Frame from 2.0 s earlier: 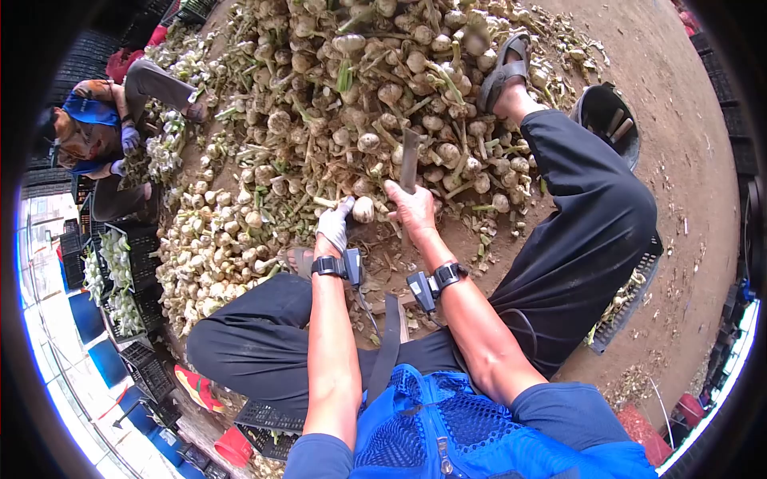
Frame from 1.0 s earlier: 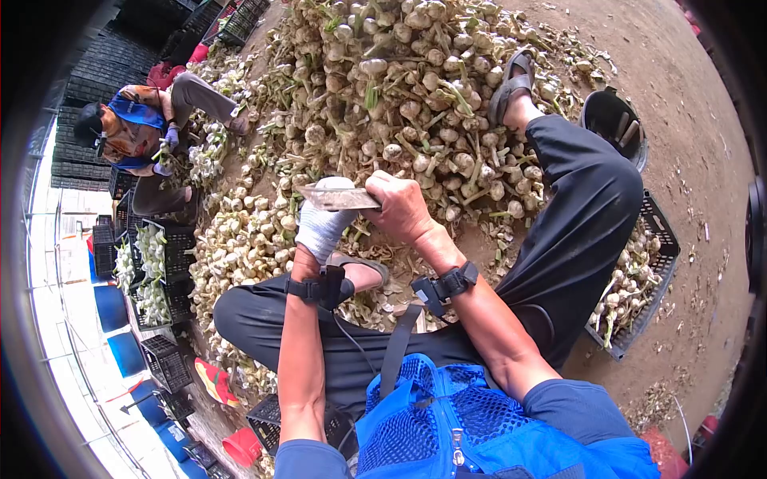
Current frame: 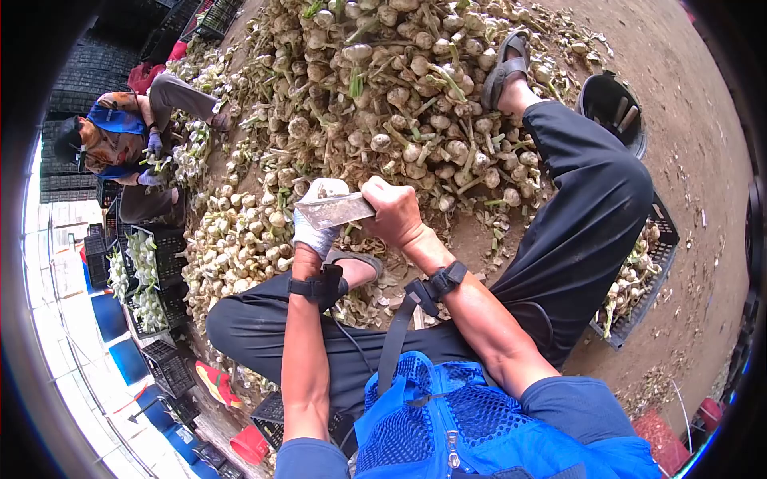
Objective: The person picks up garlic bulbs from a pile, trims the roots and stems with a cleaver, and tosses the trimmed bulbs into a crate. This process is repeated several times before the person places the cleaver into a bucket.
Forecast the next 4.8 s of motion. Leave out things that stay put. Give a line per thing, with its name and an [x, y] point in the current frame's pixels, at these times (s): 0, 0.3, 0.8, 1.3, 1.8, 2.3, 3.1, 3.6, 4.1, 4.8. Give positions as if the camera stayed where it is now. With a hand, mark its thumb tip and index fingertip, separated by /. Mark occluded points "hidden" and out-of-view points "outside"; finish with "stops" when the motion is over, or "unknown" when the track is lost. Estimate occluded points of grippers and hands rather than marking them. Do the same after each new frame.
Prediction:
metal cleaver with wooden handle: [339, 211] [360, 187] [341, 213] [385, 168] [370, 148] [394, 191] [408, 174] [388, 163] [346, 152] [340, 220]
garlic bulb with stem: [332, 190] [345, 203] [332, 194] [335, 194] [305, 210] [206, 219] hidden hidden hidden hidden
garlic bulb with stem: hidden hidden hidden hidden hidden hidden hidden [348, 189] [319, 189] [326, 203]
left hand: [346, 203]/[344, 193] [365, 207]/[351, 192] [346, 211]/[344, 203] [361, 201]/[346, 180] [320, 207]/[311, 189] [177, 242]/[195, 204] [348, 189]/[338, 185] [316, 207]/[320, 204] [337, 202]/[326, 180] [348, 224]/[338, 205]
right hand: [359, 208]/[367, 196] [373, 195]/[384, 190] [356, 210]/[366, 203] [372, 192]/[371, 203] [351, 181]/[354, 189] [392, 214]/[394, 218] [397, 196]/[399, 203] [369, 179]/[372, 193] [348, 189]/[362, 183] [353, 212]/[362, 208]

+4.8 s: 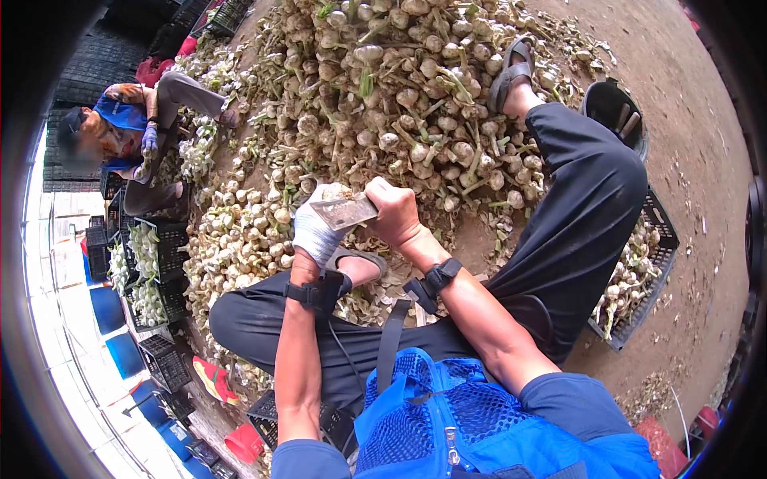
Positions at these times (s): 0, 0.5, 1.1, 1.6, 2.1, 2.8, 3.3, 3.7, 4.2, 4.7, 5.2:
metal cleaver with wooden handle: [349, 212] [394, 161] [362, 156] [418, 174] [449, 158] [370, 171] [350, 183] [351, 193] [430, 167] [382, 154] [370, 162]
garlic bulb with stem: [336, 195] [333, 198] [274, 198] [166, 246] hidden hidden hidden hidden hidden hidden hidden
garlic bulb with stem: hidden hidden hidden hidden hidden [363, 171] [344, 168] [349, 178] [351, 208] [314, 187] [302, 188]
left hand: [356, 217]/[348, 198] [356, 210]/[340, 181] [268, 205]/[278, 183] [168, 253]/[181, 220] [400, 192]/[375, 189] [357, 186]/[356, 164] [354, 182]/[351, 171] [364, 198]/[359, 192] [372, 225]/[359, 194] [324, 204]/[309, 168] [290, 200]/[305, 179]
right hand: [362, 204]/[371, 201] [390, 184]/[390, 195] [344, 185]/[346, 194] [402, 195]/[401, 201] [426, 173]/[426, 180] [382, 184]/[392, 184] [371, 191]/[382, 187] [372, 200]/[379, 192] [431, 180]/[436, 186] [360, 182]/[357, 192] [357, 193]/[358, 196]

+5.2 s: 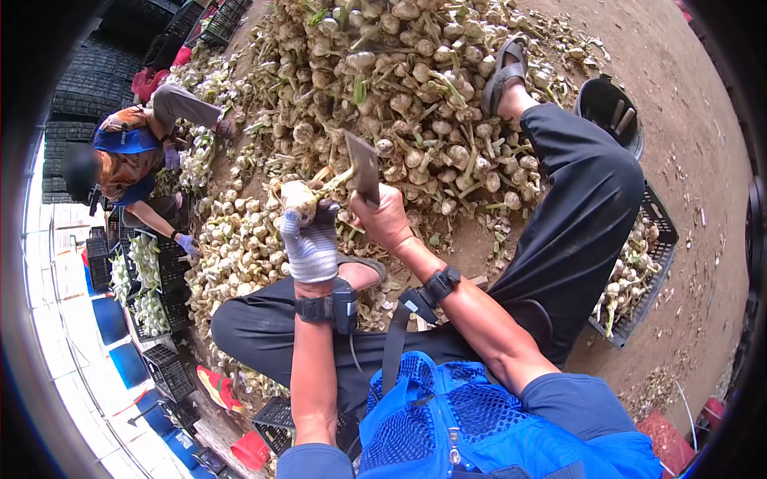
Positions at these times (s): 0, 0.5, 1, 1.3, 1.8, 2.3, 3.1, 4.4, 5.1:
metal cleaver with wooden handle: [364, 170] [427, 166] [436, 169] [443, 156] [360, 173] [350, 203] [364, 163] [401, 195] [463, 166]
garlic bulb with stem: [298, 199] [171, 262] hidden hidden hidden hidden hidden hidden hidden
garlic bulb with stem: hidden hidden [374, 135] [386, 154] [338, 171] [340, 187] [306, 180] [202, 208] hidden
left hand: [287, 212]/[300, 190] [217, 199]/[231, 180] [377, 163]/[387, 139] [394, 166]/[381, 145] [363, 184]/[352, 169] [357, 211]/[350, 199] [314, 192]/[321, 168] [180, 213]/[202, 184] [409, 161]/[415, 146]
right hand: [353, 202]/[354, 204] [409, 186]/[410, 192] [418, 188]/[416, 199] [423, 171]/[420, 183] [372, 183]/[384, 180] [360, 203]/[372, 195] [350, 189]/[346, 203] [398, 221]/[400, 226] [439, 175]/[438, 186]

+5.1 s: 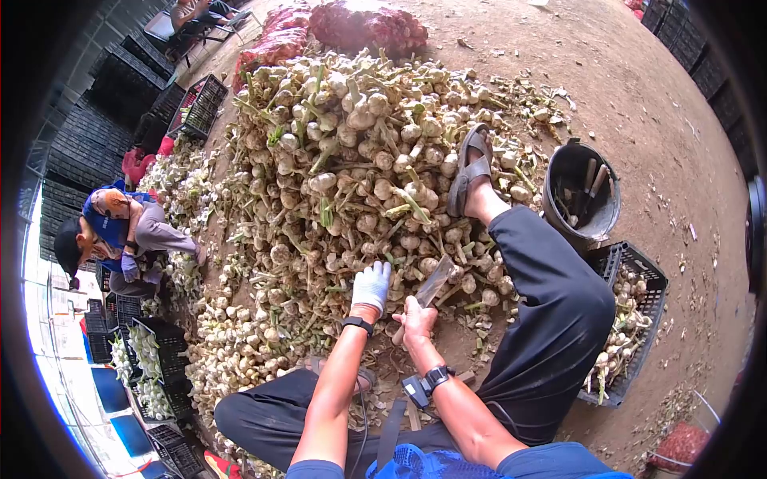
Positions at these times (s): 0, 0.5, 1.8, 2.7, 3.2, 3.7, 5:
metal cleaver with wooden handle: [433, 284] [421, 274] [403, 309] [328, 313] [387, 301] [395, 296] [325, 342]
garlic bulb with stem: hidden [363, 283] [320, 361] [269, 346] hidden hidden hidden
garlic bulb with stem: hidden hidden hidden hidden hidden [333, 266] [315, 322]
left hand: [381, 280]/[386, 264] [377, 295]/[359, 278] [344, 372]/[332, 356] [265, 358]/[274, 335] [201, 329]/[207, 323] [346, 275]/[321, 265] [335, 344]/[326, 330]
right hand: [409, 297]/[409, 308] [405, 292]/[403, 298] [397, 308]/[402, 311] [318, 338]/[323, 341] [377, 326]/[378, 332] [384, 318]/[385, 325] [337, 340]/[348, 334]

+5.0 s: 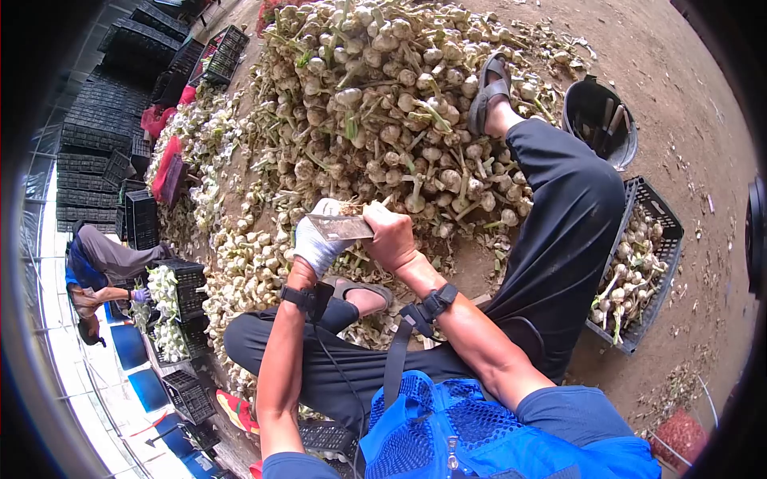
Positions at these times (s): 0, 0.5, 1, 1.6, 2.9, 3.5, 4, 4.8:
metal cleaver with wooden handle: [344, 228] [390, 191] [341, 204] [348, 214] [379, 238] [419, 192] [418, 186] [330, 234]
garlic bulb with stem: [336, 212] [329, 217] [313, 222] [337, 235] [266, 229] hidden hidden hidden
garlic bulb with stem: hidden hidden hidden hidden hidden hidden [372, 200] [326, 212]
left hand: [354, 236]/[346, 220] [353, 229]/[332, 198] [334, 233]/[321, 212] [348, 263]/[352, 246] [250, 221]/[259, 207] [358, 205]/[351, 194] [357, 212]/[364, 199] [338, 231]/[330, 208]
right hand: [356, 226]/[367, 220] [379, 214]/[378, 221] [345, 216]/[351, 215] [363, 220]/[370, 214] [383, 259]/[386, 258] [406, 212]/[404, 219] [403, 201]/[403, 211] [352, 236]/[360, 224]

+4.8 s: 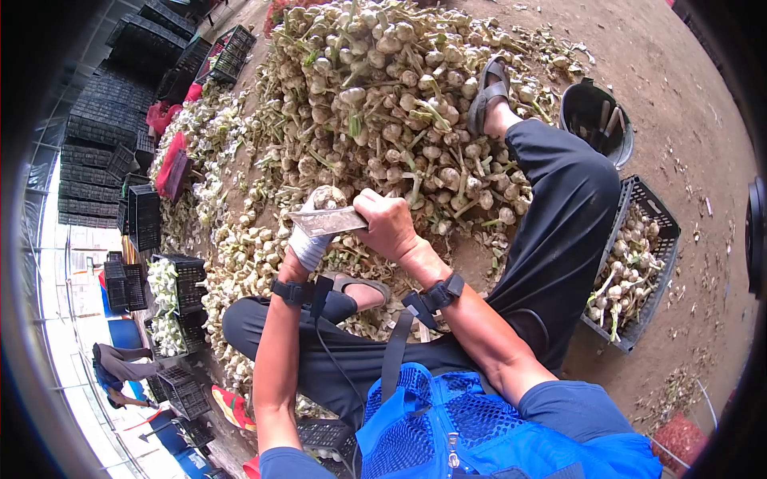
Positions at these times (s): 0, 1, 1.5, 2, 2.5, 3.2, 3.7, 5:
metal cleaver with wooden handle: [332, 220] [415, 189] [355, 183] [376, 156] [387, 221] [422, 196] [404, 188] [337, 229]
garlic bulb with stem: [328, 200] [348, 218] [281, 204] [311, 218] [261, 222] hidden hidden hidden
garlic bulb with stem: hidden hidden hidden hidden hidden hidden [373, 213] [329, 208]
left hand: [339, 219]/[332, 197] [369, 233]/[360, 209] [281, 211]/[293, 184] [328, 216]/[320, 206] [252, 217]/[254, 209] [379, 222]/[374, 208] [361, 224]/[360, 211] [343, 230]/[332, 205]
right hand: [352, 223]/[360, 211] [406, 210]/[406, 219] [340, 204]/[338, 216] [346, 185]/[354, 195] [389, 242]/[392, 243] [410, 215]/[411, 220] [385, 200]/[386, 212] [349, 221]/[360, 214]

